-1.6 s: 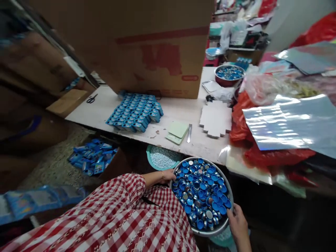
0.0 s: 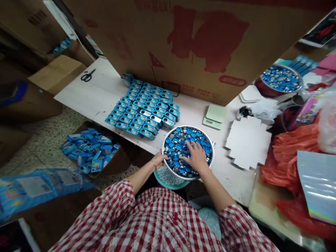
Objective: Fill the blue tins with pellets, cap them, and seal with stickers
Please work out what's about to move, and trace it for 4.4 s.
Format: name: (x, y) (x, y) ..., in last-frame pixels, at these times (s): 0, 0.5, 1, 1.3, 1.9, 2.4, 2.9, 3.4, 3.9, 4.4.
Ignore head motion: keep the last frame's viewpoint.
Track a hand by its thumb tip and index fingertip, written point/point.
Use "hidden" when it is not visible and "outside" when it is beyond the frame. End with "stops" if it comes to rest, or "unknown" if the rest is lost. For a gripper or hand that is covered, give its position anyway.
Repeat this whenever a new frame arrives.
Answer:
handful of blue and silver caps: hidden (195, 143) (160, 136) (164, 134) (148, 126) (123, 114) (124, 114) (130, 115) (131, 114) (137, 118)
left hand: (170, 158)/(170, 153) (162, 141)/(165, 142) (164, 130)/(170, 131) (164, 127)/(167, 128) (151, 120)/(154, 121) (125, 109)/(128, 110) (127, 108)/(130, 109) (133, 110)/(134, 111) (134, 108)/(137, 109) (143, 109)/(142, 111)
right hand: (184, 155)/(187, 142) (192, 144)/(192, 139) (156, 138)/(159, 131) (169, 130)/(168, 126) (152, 123)/(150, 122) (154, 117)/(156, 116) (147, 112)/(151, 110) (153, 113)/(153, 113) (167, 120)/(172, 117) (135, 112)/(134, 110)

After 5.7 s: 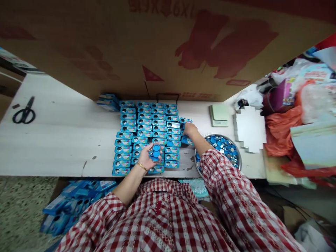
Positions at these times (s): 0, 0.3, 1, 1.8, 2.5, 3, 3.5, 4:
handful of blue and silver caps: (155, 153) (157, 154) (157, 161) (164, 156) (156, 146) (165, 147) (160, 146) (161, 145)
left hand: (154, 143)/(158, 143) (156, 145)/(160, 145) (157, 151)/(162, 151) (164, 146)/(170, 147) (154, 138)/(162, 136) (163, 137)/(170, 138) (159, 136)/(167, 135) (158, 135)/(163, 135)
right hand: (183, 134)/(185, 127) (184, 134)/(185, 127) (173, 137)/(173, 134) (187, 128)/(184, 127) (182, 120)/(182, 114) (175, 131)/(173, 130) (185, 127)/(188, 121) (165, 135)/(162, 136)

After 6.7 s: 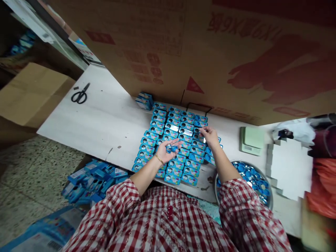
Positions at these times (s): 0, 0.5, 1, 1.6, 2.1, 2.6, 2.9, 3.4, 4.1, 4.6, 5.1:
handful of blue and silver caps: (171, 148) (169, 152) (171, 148) (176, 150) (173, 151) (174, 153) (171, 156) (171, 154) (169, 161) (177, 166) (169, 168)
left hand: (173, 141)/(178, 139) (171, 145)/(176, 142) (170, 141)/(177, 137) (176, 144)/(178, 143) (175, 145)/(178, 143) (177, 146)/(179, 145) (175, 150)/(179, 147) (174, 149)/(178, 145) (172, 151)/(174, 153) (182, 156)/(185, 160) (171, 158)/(176, 161)
right hand: (199, 128)/(200, 130) (199, 130)/(198, 127) (196, 131)/(198, 124) (183, 147)/(177, 145) (197, 136)/(199, 133) (181, 145)/(180, 144) (197, 143)/(197, 141) unknown

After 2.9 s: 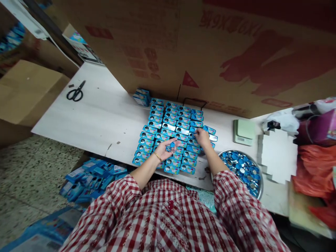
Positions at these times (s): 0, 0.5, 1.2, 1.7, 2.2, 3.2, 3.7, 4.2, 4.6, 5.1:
handful of blue and silver caps: (170, 147) (170, 145) (168, 151) (176, 156) (168, 158) (164, 162) (171, 166) (157, 169) (159, 167) (159, 170)
left hand: (173, 141)/(177, 139) (172, 140)/(176, 136) (171, 142)/(173, 144) (180, 145)/(184, 150) (170, 149)/(175, 151) (167, 156)/(171, 154) (174, 163)/(177, 159) (163, 159)/(167, 159) (162, 154)/(168, 156) (158, 155)/(168, 158)

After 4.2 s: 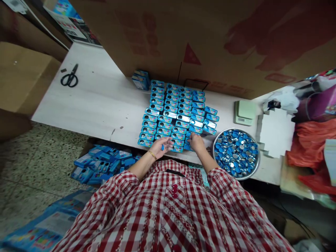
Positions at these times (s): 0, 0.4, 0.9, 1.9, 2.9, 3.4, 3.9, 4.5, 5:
handful of blue and silver caps: hidden hidden hidden hidden (239, 151) (203, 142) (167, 134) (149, 137) (154, 136)
left hand: (168, 138)/(171, 138) (166, 133)/(173, 135) (163, 134)/(172, 137) (147, 131)/(152, 131) (204, 140)/(206, 145) (206, 134)/(214, 138) (166, 126)/(170, 128) (148, 128)/(153, 130) (151, 128)/(157, 130)
right hand: (190, 140)/(190, 137) (189, 139)/(190, 134) (176, 142)/(174, 140) (172, 146)/(172, 140) (237, 149)/(238, 146) (202, 146)/(200, 140) (188, 132)/(186, 128) (174, 140)/(171, 140) (173, 140)/(174, 134)

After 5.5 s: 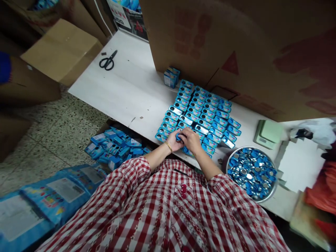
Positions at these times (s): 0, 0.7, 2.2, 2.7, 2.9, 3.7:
handful of blue and silver caps: (178, 138) (177, 136) (168, 133) (176, 135) (174, 135) (184, 137)
left hand: (180, 129)/(181, 132) (179, 128)/(184, 129) (170, 126)/(171, 126) (178, 127)/(178, 127) (177, 128)/(179, 128) (186, 129)/(188, 131)
right hand: (179, 135)/(176, 134) (193, 134)/(191, 132) (179, 122)/(180, 118) (185, 128)/(183, 128) (194, 136)/(193, 135) (187, 133)/(185, 131)

